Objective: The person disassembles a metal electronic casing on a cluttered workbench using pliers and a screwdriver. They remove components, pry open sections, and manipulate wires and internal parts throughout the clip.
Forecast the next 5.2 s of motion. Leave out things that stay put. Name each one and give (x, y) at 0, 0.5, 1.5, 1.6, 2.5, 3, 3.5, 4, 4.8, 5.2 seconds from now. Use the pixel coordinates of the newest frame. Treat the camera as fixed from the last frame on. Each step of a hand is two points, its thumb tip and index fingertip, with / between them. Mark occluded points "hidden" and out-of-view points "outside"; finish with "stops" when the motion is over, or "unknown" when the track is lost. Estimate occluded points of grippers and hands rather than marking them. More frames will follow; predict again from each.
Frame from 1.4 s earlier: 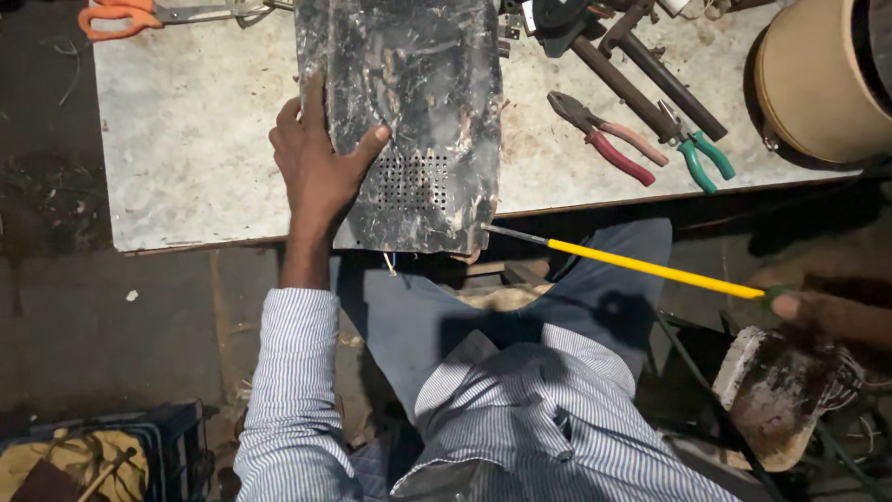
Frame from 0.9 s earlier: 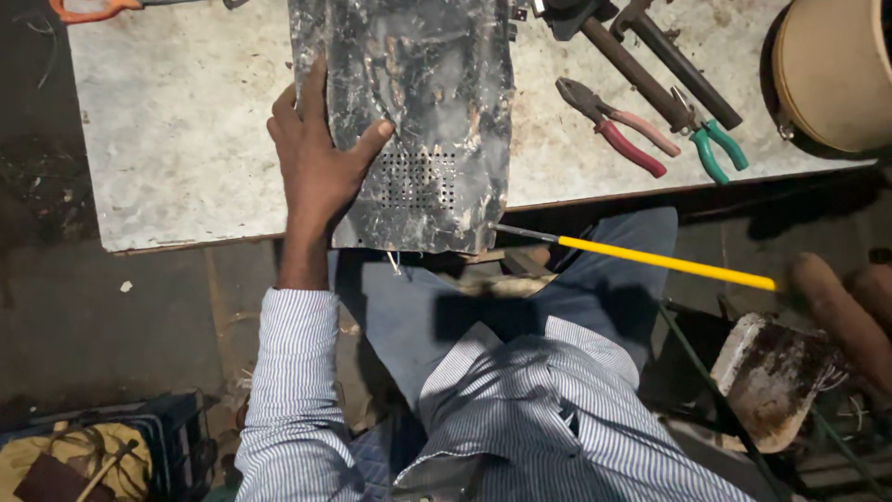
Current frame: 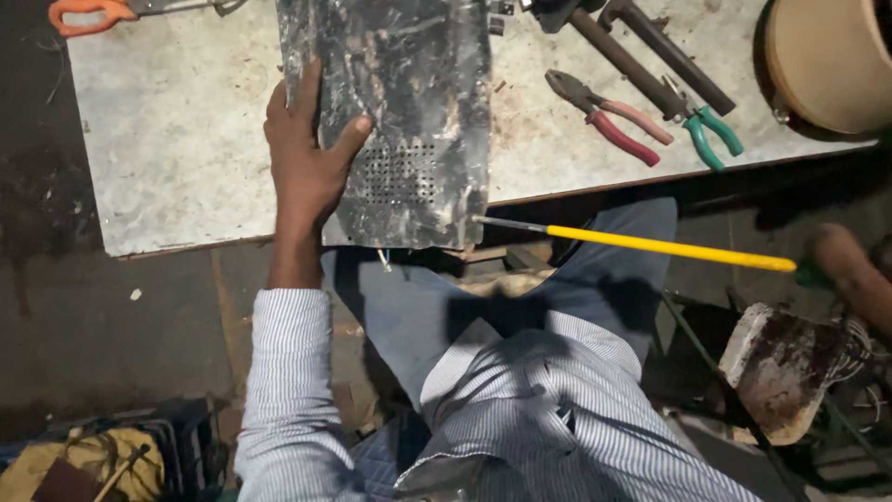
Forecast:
long yellow screwdriver with green handle: (669, 248) (661, 242) (639, 231) (638, 241) (626, 235) (618, 236) (611, 242) (621, 205) (689, 61) (646, 23)
scratched dark metal casing: (390, 106) (387, 93) (376, 97) (381, 97) (380, 95) (379, 106) (371, 102) (370, 90) stops
left hand: (372, 126)/(315, 63) (386, 258)/(376, 263) (419, 210)/(448, 190) (418, 210)/(446, 192) (412, 210)/(437, 191) (412, 208)/(437, 192) (407, 209)/(428, 192) (429, 274)/(457, 252) (456, 481)/(470, 468) (410, 429)/(460, 409)
right hand: (804, 247)/(803, 240) (790, 287)/(782, 260) (778, 267)/(766, 229) (769, 267)/(759, 232) (736, 277)/(737, 225) (739, 268)/(741, 240) (730, 274)/(728, 227) (716, 221)/(714, 197) (699, 123)/(706, 113) (649, 93)/(671, 77)

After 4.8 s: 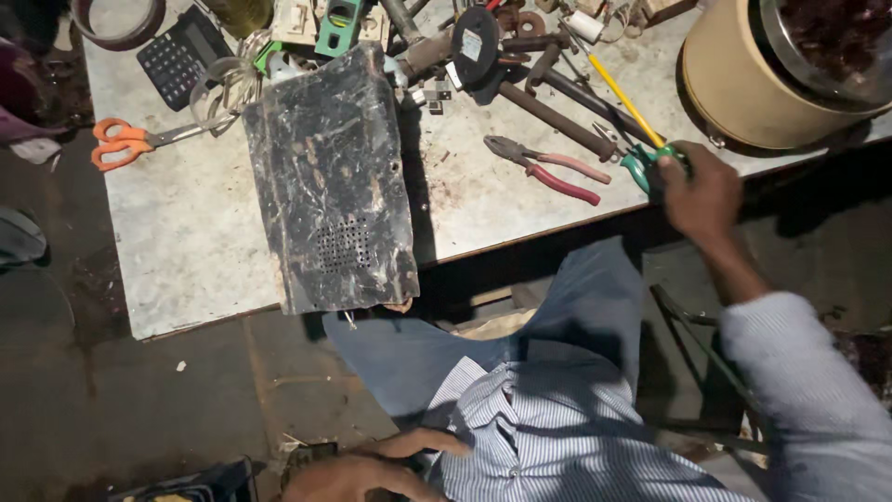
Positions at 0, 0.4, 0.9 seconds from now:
long yellow screwdriver with green handle: (627, 105) (587, 79) (583, 98)
black smartphone: hidden (358, 477) (384, 348)
left hand: outside (344, 464)/(405, 448) (290, 333)/(391, 290)
right hand: (663, 155)/(670, 144) (616, 135)/(632, 117) (501, 313)/(494, 277)

